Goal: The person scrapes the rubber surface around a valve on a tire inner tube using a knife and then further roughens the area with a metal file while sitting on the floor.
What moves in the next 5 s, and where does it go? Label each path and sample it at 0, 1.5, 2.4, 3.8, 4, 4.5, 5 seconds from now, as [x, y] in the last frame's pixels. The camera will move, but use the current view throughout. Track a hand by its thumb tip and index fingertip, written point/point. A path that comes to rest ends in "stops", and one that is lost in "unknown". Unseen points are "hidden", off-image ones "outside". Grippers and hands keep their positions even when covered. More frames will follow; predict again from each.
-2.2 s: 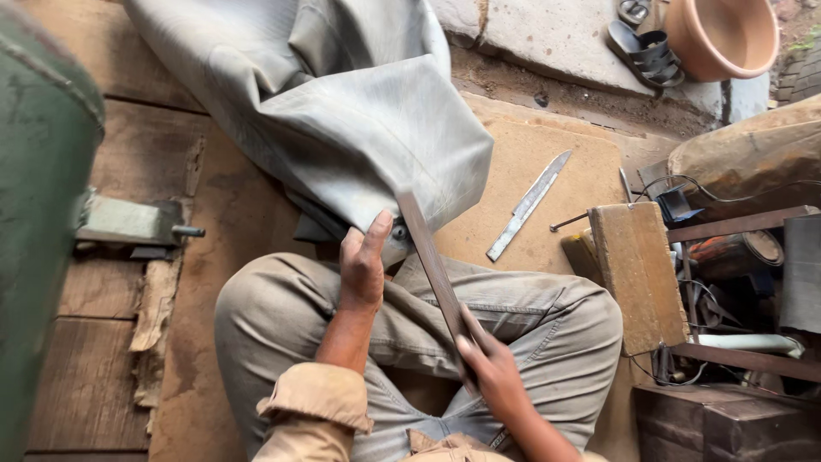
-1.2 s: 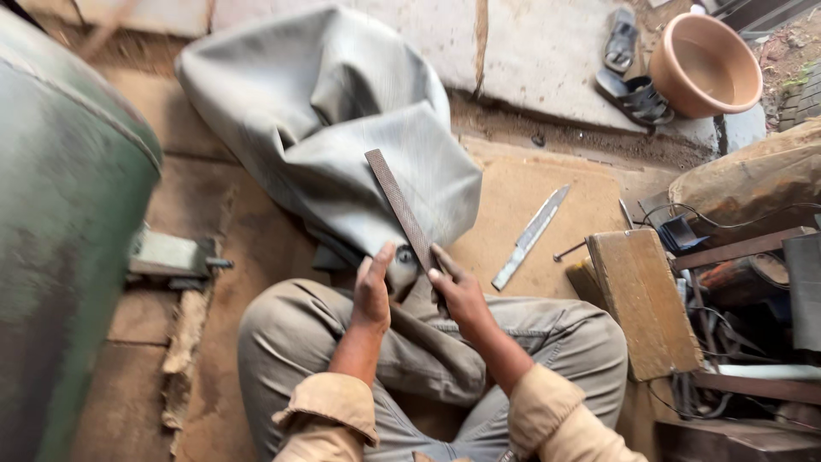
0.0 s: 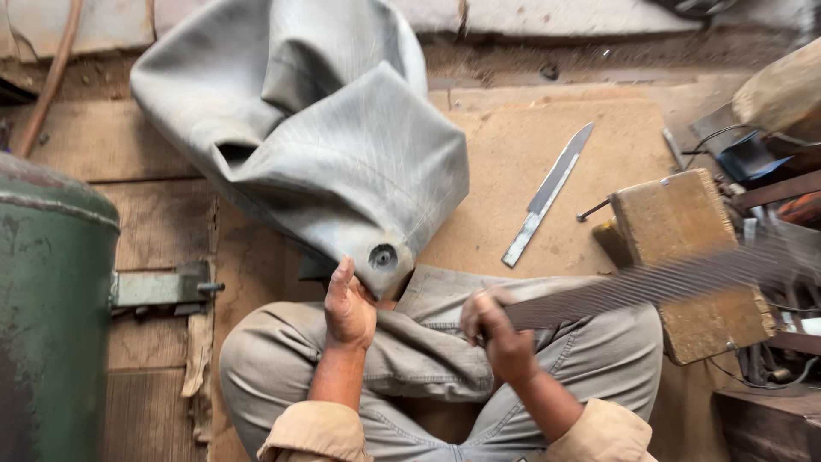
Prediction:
long flat metal file: [641, 287] [442, 233] [425, 204] [397, 205] [446, 237] [432, 245] [443, 244]
left hand: [341, 262]/[361, 242] [385, 220]/[395, 234] [391, 224]/[406, 249] [361, 230]/[382, 225] [343, 232]/[367, 218] [319, 228]/[354, 211] [320, 228]/[354, 209]
right hand: [477, 300]/[474, 324] [470, 274]/[472, 282] [468, 266]/[470, 230] [438, 248]/[427, 226] [469, 261]/[461, 287] [453, 265]/[438, 300] [459, 252]/[467, 214]

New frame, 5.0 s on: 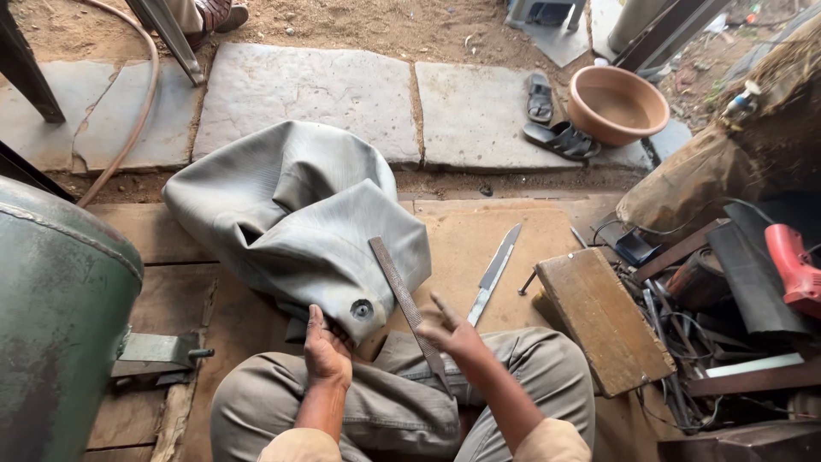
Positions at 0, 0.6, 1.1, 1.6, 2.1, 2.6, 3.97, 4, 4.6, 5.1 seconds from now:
long flat metal file: [410, 316] [410, 316] [398, 268] [418, 353] [350, 272] [404, 336] [418, 362] [413, 357] [394, 300] [394, 295]
left hand: [308, 301]/[336, 291] [322, 302]/[343, 293] [361, 321]/[360, 308] [366, 330]/[367, 313] [370, 328]/[372, 313] [374, 331]/[375, 318] [369, 335]/[370, 322] [369, 335]/[369, 322] [357, 332]/[359, 320] [355, 326]/[355, 316]
right hand: [425, 320]/[431, 295] [427, 323]/[442, 289] [423, 336]/[428, 317] [469, 400]/[464, 370] [387, 321]/[387, 299] [450, 395]/[447, 369] [462, 412]/[457, 384] [455, 407]/[451, 379] [417, 340]/[417, 318] [416, 336]/[415, 316]

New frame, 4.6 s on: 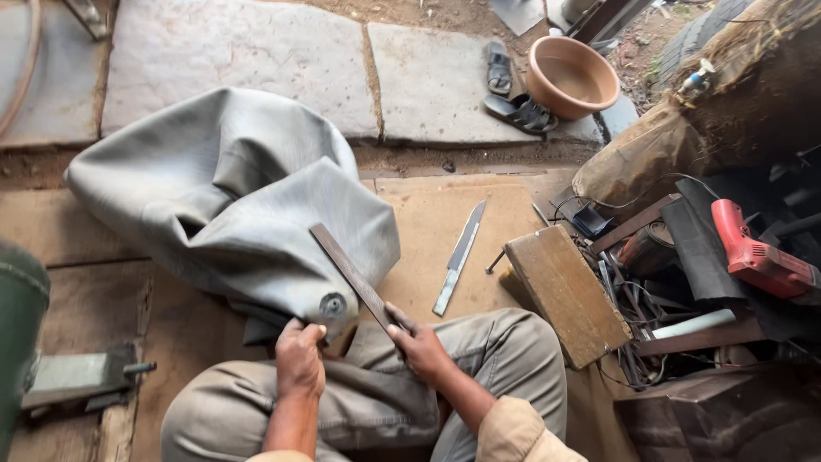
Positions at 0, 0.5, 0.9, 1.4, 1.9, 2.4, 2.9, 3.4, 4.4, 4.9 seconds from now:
long flat metal file: [359, 286] [359, 281] [405, 346] [333, 276] [384, 301] [381, 295] [368, 309] [344, 311] [320, 254] [351, 309]
gray rubber inner tube: [246, 205] [251, 206] [255, 209] [252, 207] [253, 212] [255, 211] [250, 207] [252, 209] [254, 213] [258, 217]
left hand: [322, 322]/[322, 310] [318, 317]/[318, 306] [331, 320]/[330, 306] [328, 318]/[329, 301] [322, 317]/[317, 291] [317, 315]/[312, 294] [319, 315]/[318, 297] [329, 319]/[329, 303] [337, 326]/[337, 315] [343, 327]/[343, 316]
right hand: [386, 325]/[383, 302] [384, 322]/[381, 300] [446, 393]/[437, 363] [365, 306]/[345, 296] [405, 320]/[374, 348] [406, 323]/[379, 354] [403, 350]/[397, 348] [390, 359]/[385, 329] [366, 314]/[365, 286] [392, 358]/[388, 332]

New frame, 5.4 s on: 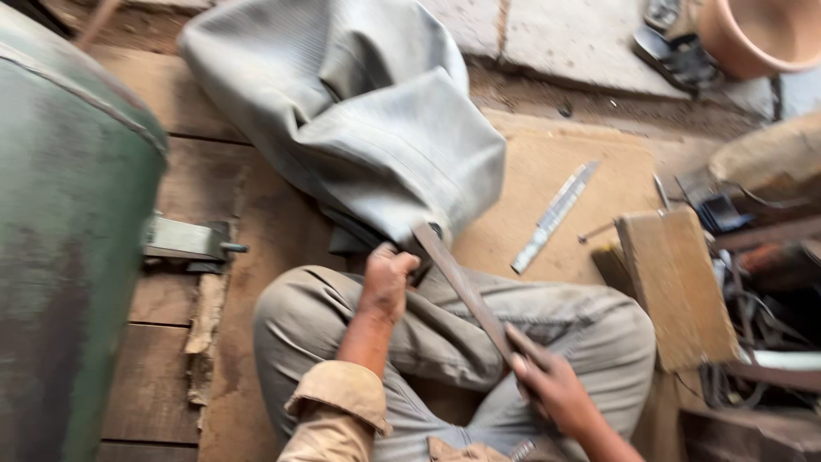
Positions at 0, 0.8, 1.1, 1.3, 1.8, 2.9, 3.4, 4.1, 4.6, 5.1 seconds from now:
long flat metal file: [471, 302] [447, 296] [400, 190] [419, 208] [404, 210] hidden [449, 250] [444, 273] [458, 256] [416, 173]
left hand: [416, 258]/[416, 250] [408, 253]/[411, 239] [405, 248]/[410, 236] [408, 253]/[410, 241] [412, 250]/[415, 235] [405, 256]/[406, 240] [408, 264]/[407, 248] [418, 258]/[425, 243] [424, 255]/[428, 241] [419, 248]/[426, 233]
right hand: [506, 352]/[499, 325] [483, 348]/[480, 316] [424, 248]/[426, 226] [447, 266]/[449, 241] [433, 268]/[433, 241] [470, 266]/[448, 290] [475, 315]/[473, 326] [476, 337]/[480, 303] [487, 318]/[486, 296] [440, 238]/[443, 215]

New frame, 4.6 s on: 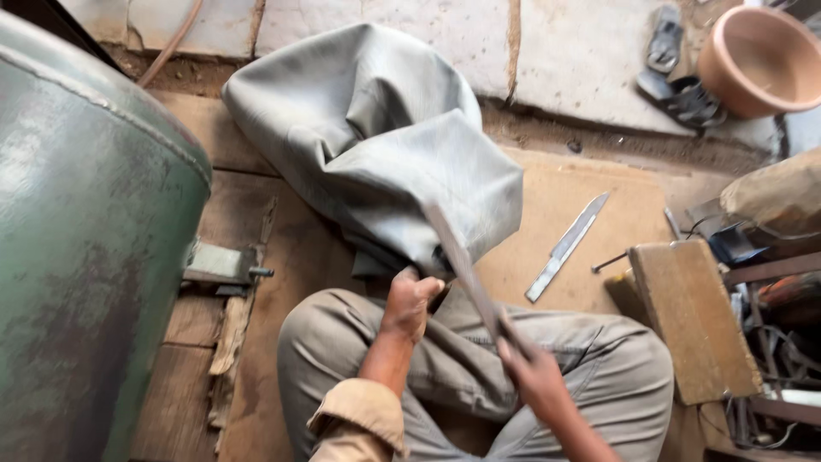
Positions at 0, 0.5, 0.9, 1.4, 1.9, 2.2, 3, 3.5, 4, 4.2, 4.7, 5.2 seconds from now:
long flat metal file: [472, 285] [432, 205] [475, 319] [444, 214] [462, 246] [460, 247] [448, 249] [487, 304] [449, 200] [483, 289] [441, 213] [459, 275]
left hand: [439, 283]/[443, 270] [434, 276]/[442, 262] [434, 281]/[437, 267] [432, 281]/[436, 263] [429, 287]/[432, 273] [427, 286]/[431, 270] [436, 279]/[441, 268] [437, 285]/[440, 273] [435, 285]/[442, 269] [438, 287]/[443, 270] [434, 282]/[438, 269] [421, 278]/[426, 267]
right hand: [501, 348]/[500, 325] [455, 266]/[458, 245] [507, 376]/[508, 345] [462, 271]/[468, 246] [474, 298]/[482, 273] [473, 296]/[481, 270] [473, 313]/[478, 285] [520, 367]/[514, 338] [473, 271]/[475, 246] [513, 346]/[511, 319] [464, 272]/[468, 251] [470, 319]/[469, 334]

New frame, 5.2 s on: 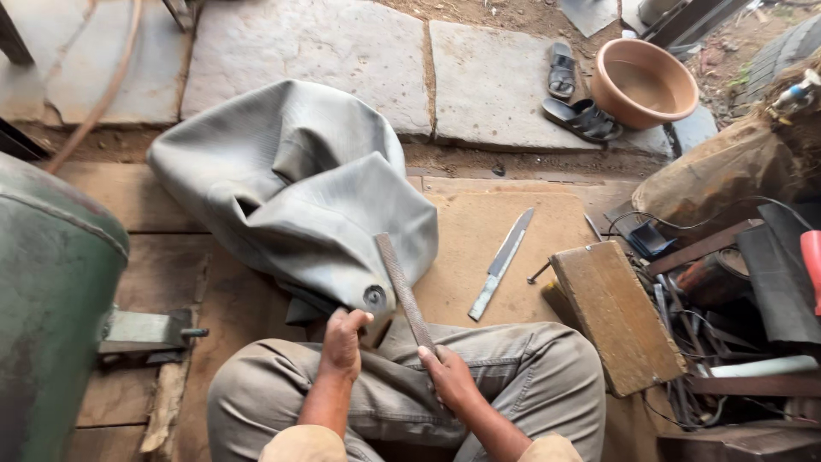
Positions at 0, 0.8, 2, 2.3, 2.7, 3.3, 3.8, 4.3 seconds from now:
long flat metal file: [408, 305] [427, 271] [434, 272] [451, 258] [432, 256] [415, 294] [424, 339] [435, 307]
left hand: [367, 314]/[372, 302] [362, 305]/[364, 297] [351, 280]/[361, 280] [352, 276]/[365, 273] [351, 275]/[362, 272] [354, 279]/[365, 277] [360, 292]/[369, 296] [367, 291]/[374, 300]
right hand: [423, 348]/[425, 364] [426, 339]/[434, 341] [435, 334]/[444, 341] [445, 322]/[455, 333] [428, 323]/[434, 336] [440, 346]/[438, 329] [460, 396]/[458, 363] [464, 366]/[463, 338]

